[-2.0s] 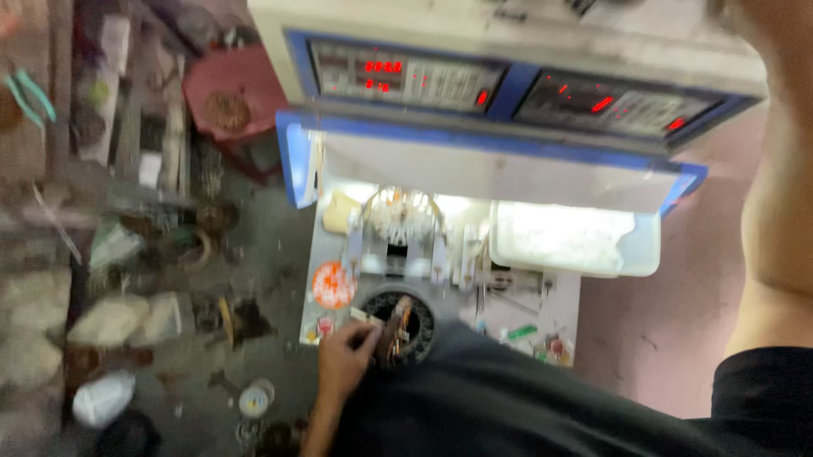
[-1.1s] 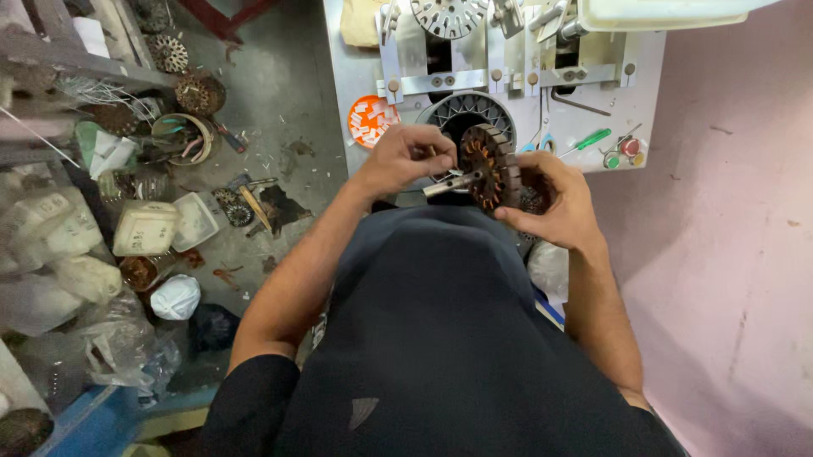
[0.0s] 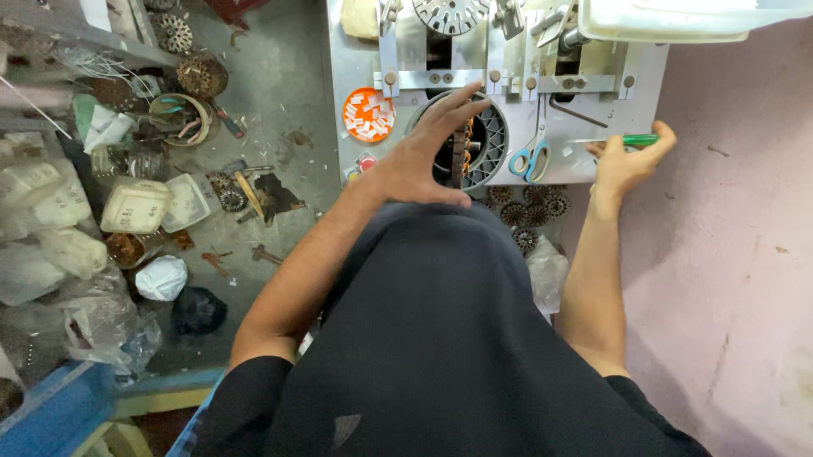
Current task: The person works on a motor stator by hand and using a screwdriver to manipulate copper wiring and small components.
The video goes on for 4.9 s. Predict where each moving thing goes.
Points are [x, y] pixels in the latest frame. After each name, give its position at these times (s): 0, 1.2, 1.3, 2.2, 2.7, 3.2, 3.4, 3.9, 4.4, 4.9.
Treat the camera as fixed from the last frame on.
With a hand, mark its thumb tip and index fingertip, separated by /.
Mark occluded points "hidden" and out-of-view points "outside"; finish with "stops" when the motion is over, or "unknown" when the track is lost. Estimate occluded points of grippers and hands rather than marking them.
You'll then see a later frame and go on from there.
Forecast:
copper-wound motor stator with shaft: [461, 143] [473, 134] [473, 131] [471, 114] [480, 117] [480, 117] [480, 117] [480, 117] [485, 126] [481, 132]
green-handled screwdriver: [622, 140] [505, 162] [510, 155] [532, 98] [628, 135] [613, 159] [536, 165] [526, 174] [539, 170] [522, 168]
small white insulation piece: hidden hidden hidden hidden hidden [342, 127] [396, 131] [482, 163] [505, 155] [494, 151]
left hand: [467, 195]/[479, 99] [464, 147]/[479, 114] [464, 146]/[479, 115] [462, 138]/[479, 115] [354, 124]/[335, 111] [345, 128]/[344, 128] [387, 135]/[383, 126] [470, 168]/[473, 154] [470, 154]/[476, 123] [476, 155]/[490, 123]
right hand: [612, 135]/[658, 114] [493, 160]/[528, 171] [494, 154]/[528, 154] [503, 120]/[548, 77] [590, 130]/[676, 121] [617, 143]/[632, 120] [510, 165]/[512, 147] [489, 168]/[496, 159] [510, 158]/[516, 152] [497, 156]/[505, 147]

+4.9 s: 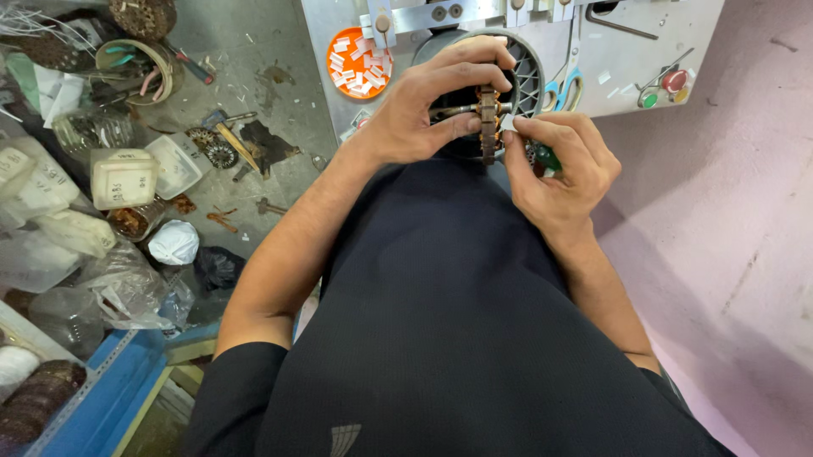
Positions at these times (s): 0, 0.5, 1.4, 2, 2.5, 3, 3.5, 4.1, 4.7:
green-handled screwdriver: [544, 156] [522, 152] [540, 98] [533, 106] [642, 410] [614, 105] [584, 160] [547, 177] [552, 139]
left hand: [484, 131]/[500, 86] [478, 121]/[497, 86] [476, 134]/[500, 83] [470, 125]/[494, 72] [498, 168]/[504, 47] [497, 172]/[492, 43] [505, 171]/[506, 48] [499, 161]/[526, 64] [485, 125]/[510, 85]
right hand: [511, 127]/[521, 118] [500, 128]/[505, 121] [500, 127]/[506, 116] [499, 126]/[503, 104] [532, 440]/[629, 443] [624, 97]/[663, 74] [547, 146]/[657, 152] [525, 158]/[584, 196] [525, 132]/[576, 157]

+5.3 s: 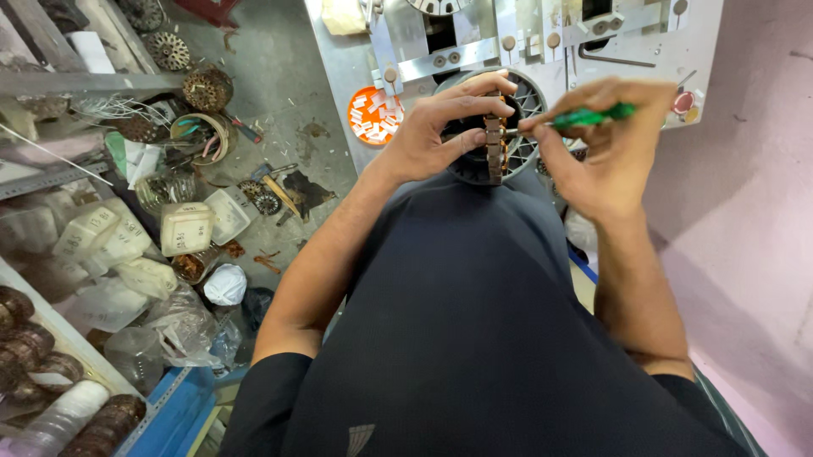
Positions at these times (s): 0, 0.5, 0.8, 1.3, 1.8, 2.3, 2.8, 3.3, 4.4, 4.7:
green-handled screwdriver: [574, 119] [673, 142] [659, 131] [641, 117] [628, 106] [599, 131] [540, 175] [570, 199] [558, 180] [545, 181]
small white insulation piece: hidden hidden hidden hidden hidden [358, 110] [406, 130] [505, 174] [512, 143] [509, 144]
left hand: [486, 139]/[507, 111] [481, 140]/[503, 109] [443, 108]/[453, 77] [370, 123]/[366, 113] [353, 112]/[341, 100] [358, 115]/[347, 96] [471, 172]/[459, 167] [495, 177]/[490, 170] [493, 154]/[505, 114] [493, 151]/[508, 115]
right hand: [540, 123]/[599, 100] [634, 121]/[667, 114] [636, 103]/[628, 90] [595, 101]/[595, 91] [600, 96]/[599, 86] [560, 116]/[563, 106] [492, 174]/[487, 152] [520, 174]/[518, 159] [517, 150]/[524, 140] [512, 150]/[519, 145]

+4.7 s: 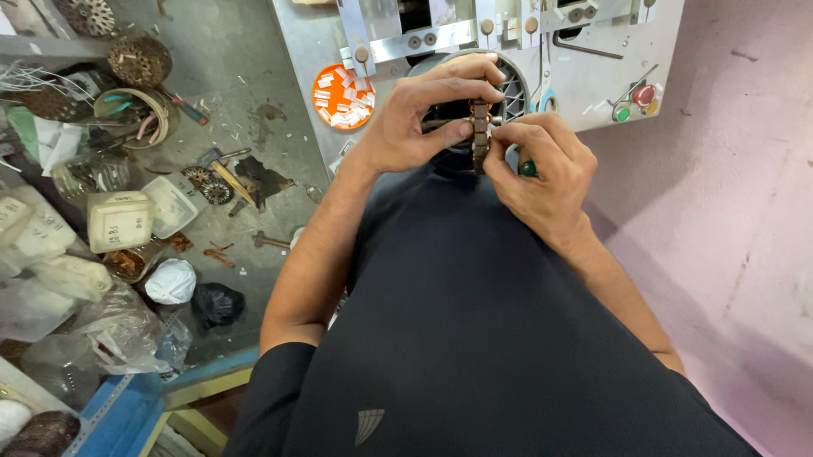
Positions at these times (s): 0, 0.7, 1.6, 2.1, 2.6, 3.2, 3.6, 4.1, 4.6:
green-handled screwdriver: [527, 168] [553, 126] [549, 111] [580, 135] [526, 194] [567, 115] [534, 129] [617, 126] [554, 173]
left hand: [475, 135]/[492, 98] [469, 143]/[490, 99] [455, 126]/[481, 79] [490, 171]/[491, 76] [462, 132]/[481, 88] [462, 124]/[484, 92] [458, 118]/[467, 83] [389, 112]/[387, 98] [395, 127]/[391, 120]
right hand: [494, 135]/[503, 130] [497, 141]/[497, 121] [521, 121]/[535, 83] [546, 136]/[633, 106] [501, 154]/[535, 188] [529, 121]/[600, 111] [514, 127]/[557, 126] [582, 111]/[663, 104] [502, 160]/[505, 141]

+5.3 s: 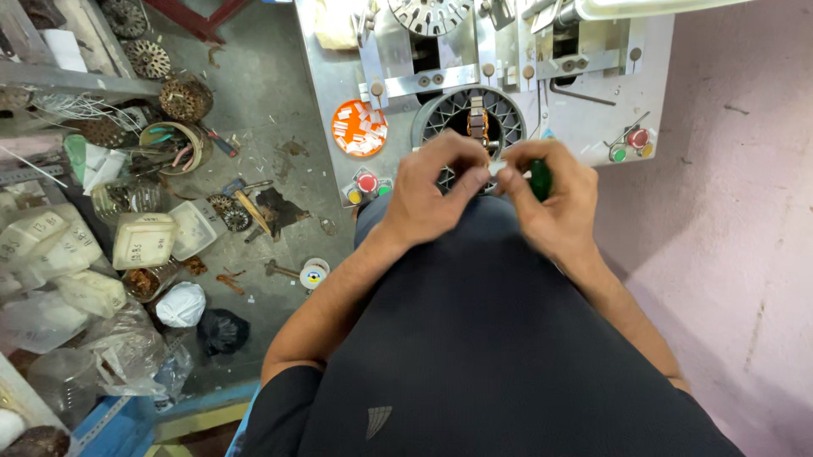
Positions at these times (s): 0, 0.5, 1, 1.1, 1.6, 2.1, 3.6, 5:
copper-wound motor stator with shaft: [478, 132] [477, 152] [477, 150] [476, 151] [472, 155] [463, 160] [483, 150] [480, 148]
green-handled screwdriver: [540, 179] [531, 181] [533, 167] [534, 163] [537, 149] [532, 150] [534, 161] [565, 158]
small white insulation piece: [497, 166] [493, 154] [487, 154] [486, 154] [488, 159] hidden hidden hidden
left hand: [480, 171]/[479, 155] [474, 163]/[490, 127] [474, 157]/[489, 128] [474, 155]/[487, 129] [472, 164]/[488, 126] [469, 165]/[484, 129] [474, 165]/[491, 123] [366, 146]/[363, 139]
right hand: [505, 172]/[511, 160] [496, 161]/[505, 152] [490, 161]/[493, 153] [490, 161]/[492, 153] [494, 164]/[496, 148] [496, 162]/[500, 151] [512, 160]/[561, 155] [536, 160]/[587, 136]

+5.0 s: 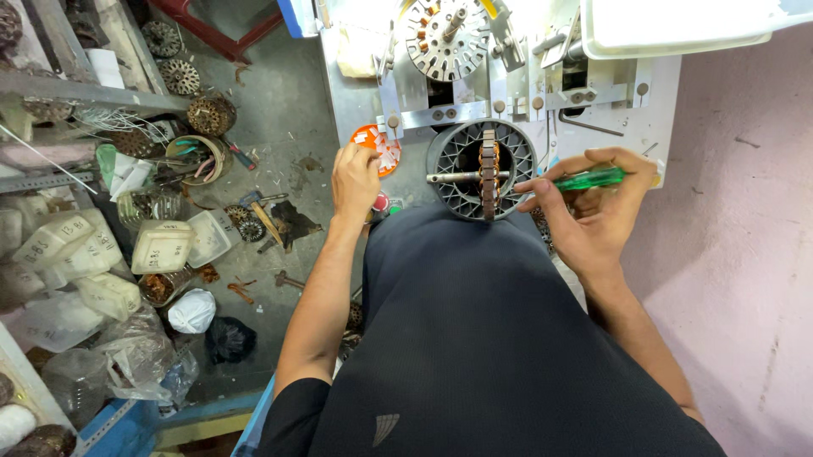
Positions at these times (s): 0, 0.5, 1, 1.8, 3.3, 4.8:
green-handled screwdriver: [572, 182] [581, 191] [570, 195] [552, 200] [542, 182] [563, 203]
small white insulation piece: hidden hidden [480, 197] [513, 183] [499, 186] hidden
left hand: [377, 162]/[376, 155] [374, 154]/[368, 150] [470, 200]/[469, 187] [489, 186]/[488, 166] [481, 188]/[499, 155] [492, 196]/[499, 135]
right hand: [543, 182]/[593, 162] [562, 179]/[580, 154] [487, 200]/[488, 194] [520, 187]/[526, 181] [505, 190]/[504, 173] [532, 194]/[605, 197]

